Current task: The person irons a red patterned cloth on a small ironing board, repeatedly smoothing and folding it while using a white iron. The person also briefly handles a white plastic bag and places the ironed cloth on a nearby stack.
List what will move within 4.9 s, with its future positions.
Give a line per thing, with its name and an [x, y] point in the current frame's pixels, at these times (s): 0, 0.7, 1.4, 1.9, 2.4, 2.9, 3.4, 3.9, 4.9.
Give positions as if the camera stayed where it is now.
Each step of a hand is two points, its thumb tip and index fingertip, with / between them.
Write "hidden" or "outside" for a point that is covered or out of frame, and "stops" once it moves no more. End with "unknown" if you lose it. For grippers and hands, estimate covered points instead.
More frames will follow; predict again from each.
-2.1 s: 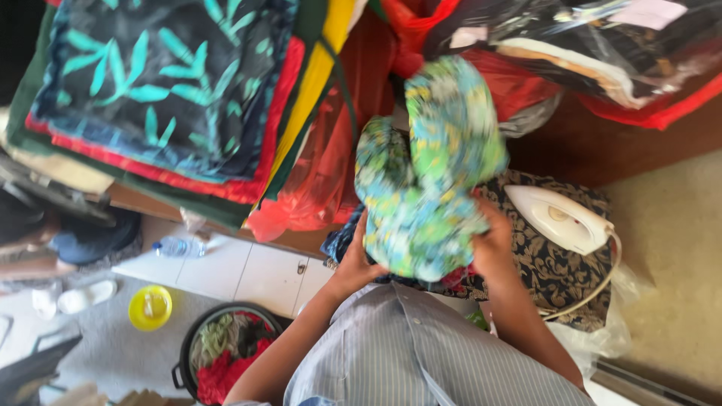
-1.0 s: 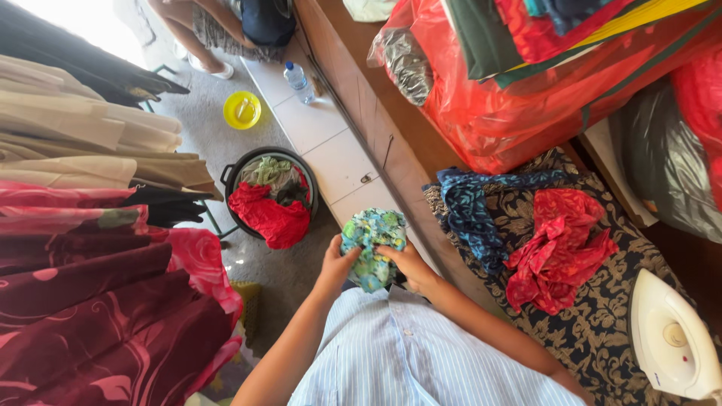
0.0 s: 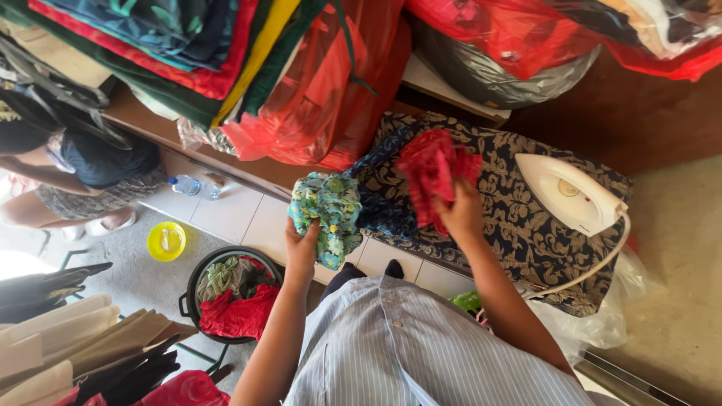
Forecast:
green and blue floral cloth: [326, 212] [349, 277] [259, 318] [244, 310] stops
crumpled red patterned cloth: [435, 175] [446, 201] stops
left hand: [317, 221]/[311, 206] [345, 276]/[343, 264] [254, 321]/[239, 306] [281, 316]/[271, 294] [369, 305]/[379, 285] [445, 230]/[441, 197] [448, 215]/[445, 180] [448, 214]/[447, 180] [451, 217]/[450, 185]
right hand: [435, 198]/[445, 184] [356, 291]/[363, 259] [257, 331]/[263, 309] [275, 327]/[291, 303] [370, 302]/[387, 283] [449, 236]/[471, 212] [457, 215]/[479, 192] [455, 219]/[478, 195] [464, 234]/[479, 205]

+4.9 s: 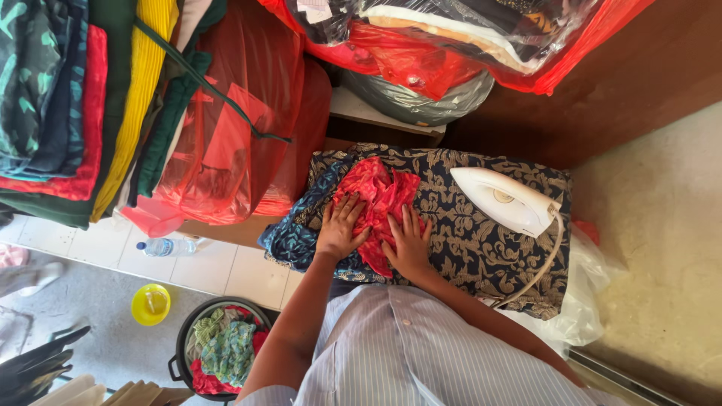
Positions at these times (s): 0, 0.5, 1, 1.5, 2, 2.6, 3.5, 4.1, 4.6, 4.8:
red patterned cloth strip: [386, 220] [394, 216] [390, 210] [524, 235] [482, 208] [469, 225] [442, 201] [400, 201] [399, 206] [397, 207]
crumpled red patterned cloth: [367, 194] [367, 194] [367, 194] [375, 208] [301, 204] [315, 203] [290, 231] stops
white iron: [505, 201] [505, 201] [505, 201] [505, 201] [505, 201] [505, 201] [505, 201] [505, 201] [500, 198] [519, 196]
left hand: [368, 230]/[362, 200] [366, 227]/[363, 203] [349, 227]/[349, 221] [366, 222]/[368, 210] [234, 204]/[211, 188] [345, 194]/[344, 176] [390, 221]/[394, 216] [380, 245]/[375, 224] [370, 248]/[364, 245] [357, 253]/[349, 240]
right hand: [382, 243]/[389, 215] [414, 225]/[412, 218] [412, 185]/[411, 179] [536, 209]/[542, 203] [499, 193]/[508, 176] [497, 210]/[502, 204] [494, 195]/[503, 184] [436, 200]/[439, 186] [498, 191]/[505, 173] [519, 189]/[530, 169]

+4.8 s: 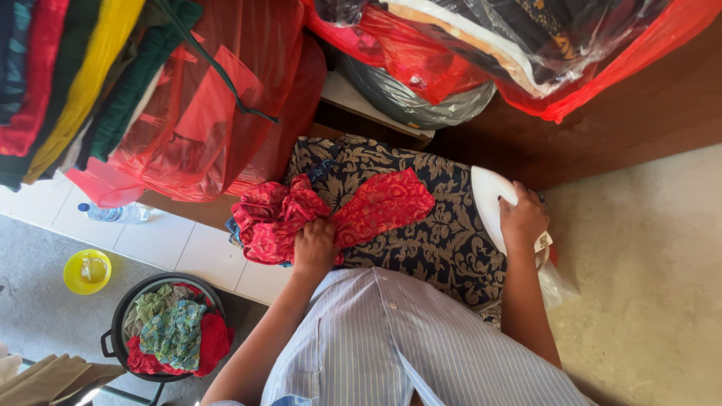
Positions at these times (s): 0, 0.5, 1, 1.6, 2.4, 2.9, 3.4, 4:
red patterned cloth strip: [384, 205] [385, 204] [353, 218] [395, 201] [397, 190] [397, 190] [388, 196] [389, 227]
left hand: [337, 246]/[330, 233] [344, 229]/[341, 224] [329, 205]/[332, 202] [350, 222]/[355, 213] [352, 167]/[330, 140] [357, 157]/[335, 124] [381, 213]/[362, 189] [372, 222]/[374, 215]
right hand: [503, 203]/[517, 184] [379, 241]/[381, 215] [417, 215]/[412, 208] [433, 212]/[433, 199] [405, 201]/[423, 175] [407, 200]/[425, 174] [413, 206]/[414, 200] [420, 229]/[419, 228]

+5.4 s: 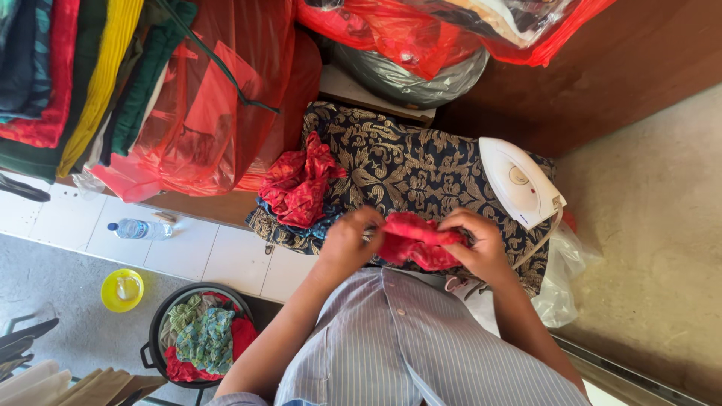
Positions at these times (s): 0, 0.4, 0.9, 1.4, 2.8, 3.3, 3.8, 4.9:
red patterned cloth strip: [417, 240] [415, 232] [410, 232] [402, 236] [387, 198] [385, 200] [380, 201] [358, 199]
left hand: [380, 231]/[379, 221] [355, 211]/[363, 199] [339, 221]/[334, 211] [378, 216]/[376, 205] [347, 199]/[347, 185] [384, 254]/[386, 228] [382, 257]/[380, 249] [368, 228]/[348, 190]
right hand: [444, 244]/[443, 232] [471, 233]/[477, 222] [519, 220]/[516, 213] [443, 208]/[437, 197] [458, 150]/[464, 139] [407, 190]/[409, 155] [408, 182]/[412, 149] [391, 200]/[396, 164]

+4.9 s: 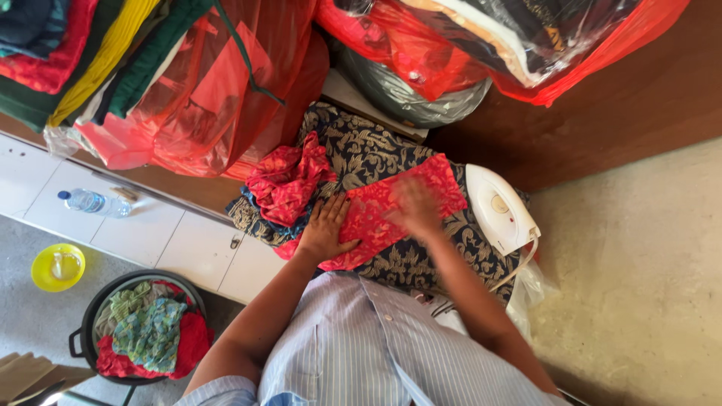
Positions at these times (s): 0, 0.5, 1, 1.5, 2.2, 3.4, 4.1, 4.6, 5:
white iron: [500, 209] [479, 202] [393, 196] [383, 197] [385, 225] [403, 222] [391, 212] [489, 220] [494, 228]
left hand: [357, 240]/[344, 198] [340, 230]/[328, 195] [339, 230]/[326, 197] [339, 229]/[324, 197] [340, 229]/[322, 195] [366, 225]/[355, 194] [358, 225]/[348, 192] [359, 220]/[346, 188] [357, 221]/[349, 194]
right hand: [384, 215]/[395, 180] [473, 195]/[481, 174] [380, 189]/[383, 165] [369, 195]/[372, 173] [373, 233]/[368, 209] [397, 214]/[405, 192] [390, 207]/[400, 193] [497, 203]/[517, 189] [428, 220]/[428, 213]

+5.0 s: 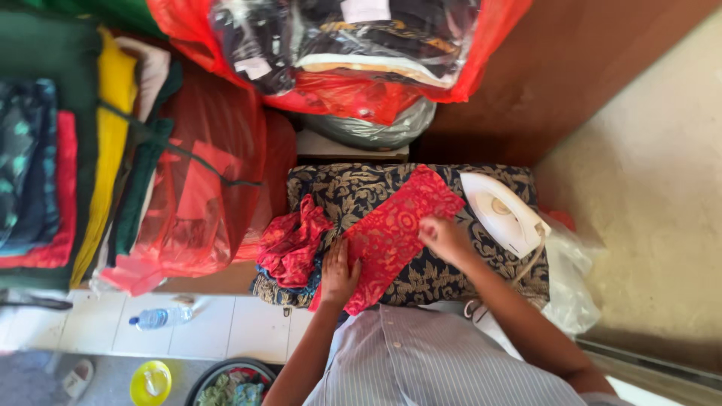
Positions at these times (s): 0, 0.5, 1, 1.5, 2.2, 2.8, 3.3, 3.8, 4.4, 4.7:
red patterned cloth strip: [389, 235] [393, 238] [394, 245] [390, 246] [385, 245] [348, 261] [348, 273] [355, 273] [405, 224] [405, 224]
left hand: [360, 260]/[344, 238] [346, 249]/[335, 237] [348, 251]/[338, 249] [339, 257]/[337, 256] [334, 262]/[331, 258] [298, 231]/[303, 219] [320, 244]/[323, 237] [305, 242]/[309, 241] [407, 221]/[402, 193] [409, 248]/[402, 220]
right hand: [424, 235]/[424, 228] [408, 275]/[412, 273] [394, 289]/[404, 288] [380, 292]/[393, 293] [369, 294]/[369, 296] [384, 285]/[393, 264] [378, 283]/[384, 264] [413, 309]/[417, 297] [480, 200]/[495, 179] [487, 202]/[499, 183]

